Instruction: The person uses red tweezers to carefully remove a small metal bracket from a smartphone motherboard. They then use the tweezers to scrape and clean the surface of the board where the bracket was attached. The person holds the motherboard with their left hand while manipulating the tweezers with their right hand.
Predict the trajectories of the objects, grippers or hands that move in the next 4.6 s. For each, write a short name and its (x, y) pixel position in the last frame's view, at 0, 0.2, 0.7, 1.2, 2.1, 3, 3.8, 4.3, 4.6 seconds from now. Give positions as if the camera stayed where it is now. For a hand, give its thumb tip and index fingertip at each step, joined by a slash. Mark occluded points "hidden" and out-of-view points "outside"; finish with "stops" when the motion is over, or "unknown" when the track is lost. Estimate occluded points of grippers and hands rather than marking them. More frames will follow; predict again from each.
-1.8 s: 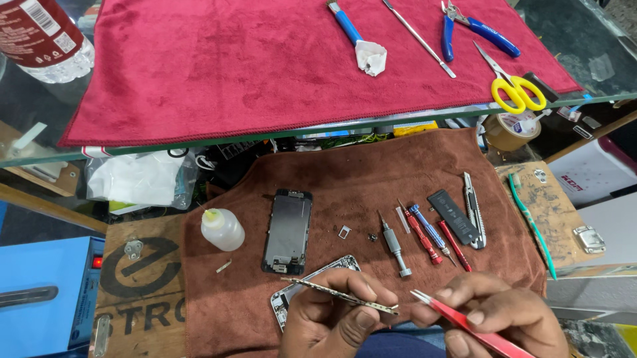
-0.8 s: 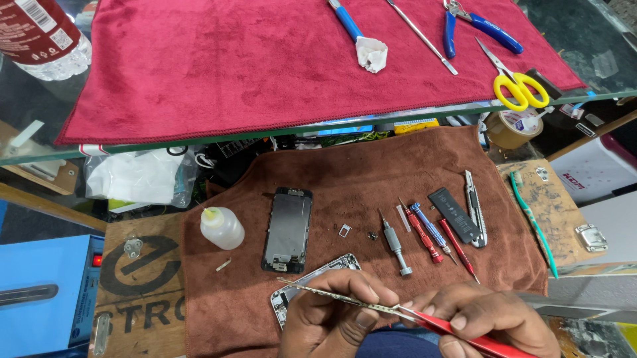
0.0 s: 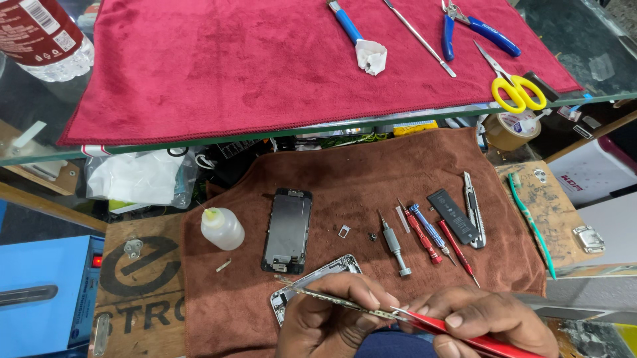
red tweezers: (474, 339) (474, 340) (477, 323) (476, 316) (466, 300) (501, 338) (468, 336) (452, 344) (451, 347)
left hand: (377, 312)/(374, 305) (380, 318)/(374, 305) (370, 314)/(368, 305) (370, 318)/(370, 303) (363, 308)/(372, 309) (378, 316)/(376, 310) (369, 310)/(369, 299) stops
right hand: (441, 339)/(455, 322) (442, 339)/(456, 319) (442, 321)/(447, 309) (449, 319)/(452, 309) (444, 307)/(439, 296) (451, 346)/(445, 312) (433, 340)/(442, 317) (433, 350)/(446, 337) (426, 357)/(438, 337)

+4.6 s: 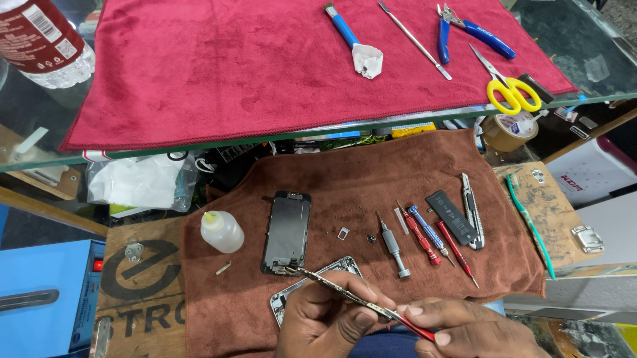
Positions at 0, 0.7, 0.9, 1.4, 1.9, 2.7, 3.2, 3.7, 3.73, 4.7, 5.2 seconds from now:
smartphone motherboard: (341, 291) (383, 341) (349, 298) (337, 295) (332, 307) (333, 312) (333, 317) (333, 313) (333, 313) (341, 303) (343, 306)
red tweezers: (448, 344) (492, 312) (512, 333) (444, 344) (437, 342) (461, 344) (462, 345) (468, 345) (468, 345) (452, 344) (490, 334)
left hand: (369, 309)/(370, 296) (403, 351)/(404, 334) (381, 318)/(380, 307) (372, 313)/(373, 303) (381, 313)/(374, 305) (377, 318)/(372, 308) (372, 320)/(366, 305) (373, 324)/(366, 308) (375, 324)/(368, 308) (373, 316)/(372, 306) (380, 315)/(375, 308)
right hand: (424, 355)/(435, 334) (460, 300)/(464, 304) (482, 339)/(486, 314) (424, 350)/(436, 330) (417, 354)/(432, 336) (430, 344)/(438, 328) (436, 345)/(457, 329) (437, 338)/(452, 322) (436, 338)/(451, 322) outside/(442, 332) (444, 323)/(444, 315)

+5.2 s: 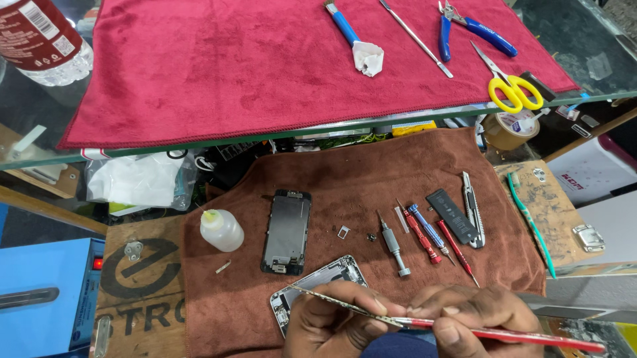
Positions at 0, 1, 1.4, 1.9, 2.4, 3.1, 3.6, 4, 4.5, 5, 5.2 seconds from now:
red tweezers: (494, 334) (457, 346) (456, 346) (465, 345) (448, 344) (462, 342) (461, 342) (456, 344) (451, 344) (470, 345) (489, 337)
right hand: (447, 323)/(447, 315) (436, 352)/(451, 331) (422, 349)/(437, 335) (426, 349)/(440, 333) (422, 352)/(425, 330) (414, 343)/(422, 323) (459, 354)/(451, 327) (438, 355)/(444, 331) (415, 348)/(425, 322) (426, 347)/(435, 321) (428, 321)/(432, 304)

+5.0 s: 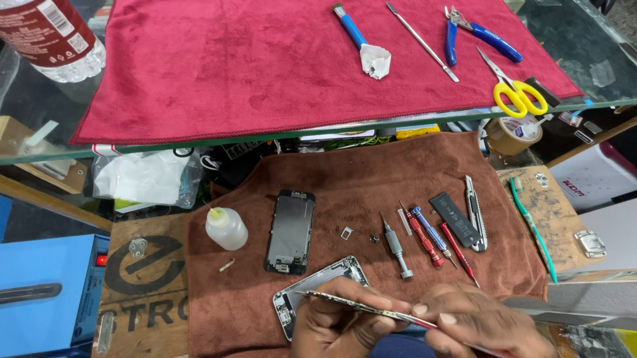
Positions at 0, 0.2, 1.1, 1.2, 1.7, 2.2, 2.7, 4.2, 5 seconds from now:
red tweezers: (472, 344) (491, 337) (510, 332) (509, 313) (466, 346) (440, 349) (518, 342) (430, 345) (462, 344)
left hand: (390, 313)/(383, 309) (385, 310)/(381, 304) (393, 319)/(389, 312) (392, 315)/(387, 308) (391, 318)/(387, 313) (393, 324)/(395, 317) (397, 326)/(395, 314) (389, 321)/(384, 314) (385, 312)/(384, 309)
right hand: (428, 346)/(438, 320) (430, 321)/(434, 303) (451, 322)/(457, 305) (445, 310)/(447, 311) outside/(462, 340) outside/(448, 340) (455, 337)/(463, 312) (436, 355)/(437, 339) (437, 354)/(447, 330)

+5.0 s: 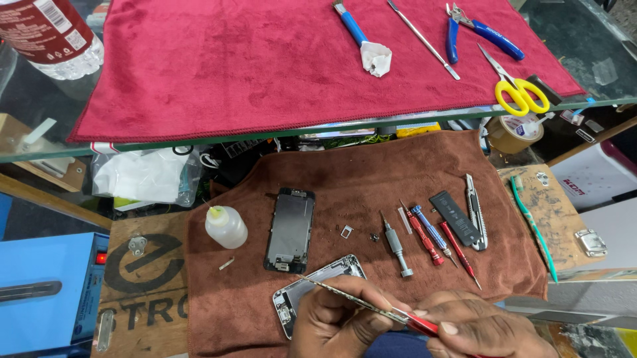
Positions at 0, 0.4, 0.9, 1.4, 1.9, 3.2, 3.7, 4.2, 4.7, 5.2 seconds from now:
red tweezers: (462, 342) (453, 342) (496, 340) (497, 331) (465, 343) (447, 342) (439, 344) (461, 342) (460, 340) (443, 343)
left hand: (386, 310)/(384, 306) (387, 313)/(383, 305) (390, 317)/(382, 307) (392, 319)/(384, 305) (393, 324)/(389, 316) (384, 311)/(384, 303) stops
right hand: (437, 351)/(447, 328) (446, 327)/(438, 304) (452, 320)/(446, 309) (459, 309)/(452, 294) outside/(437, 335) (430, 351)/(446, 333) (422, 348)/(433, 329) (431, 332)/(453, 321) (427, 354)/(437, 335) (432, 350)/(444, 328)

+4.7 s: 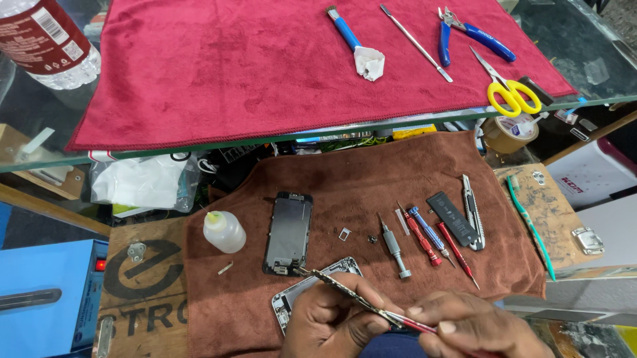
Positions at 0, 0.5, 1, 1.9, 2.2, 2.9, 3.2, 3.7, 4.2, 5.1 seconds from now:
red tweezers: (458, 341) (441, 344) (423, 343) (426, 344) (431, 341) (423, 342) (451, 342) (479, 334) (424, 329) (416, 334)
left hand: (380, 317)/(374, 305) (382, 313)/(376, 304) (386, 320)/(382, 310) (387, 316)/(383, 312) (389, 315)/(386, 309) (386, 321)/(380, 306) (385, 320)/(377, 301) (385, 313)/(377, 301) (371, 296)/(362, 268) (383, 299)/(362, 285)
right hand: (425, 355)/(435, 336) (430, 351)/(441, 329) (421, 343)/(427, 331) (413, 346)/(425, 325) (425, 349)/(438, 329) (424, 346)/(435, 330) (426, 349)/(434, 327) (435, 308)/(443, 311) (413, 339)/(417, 310) (412, 353)/(420, 332)

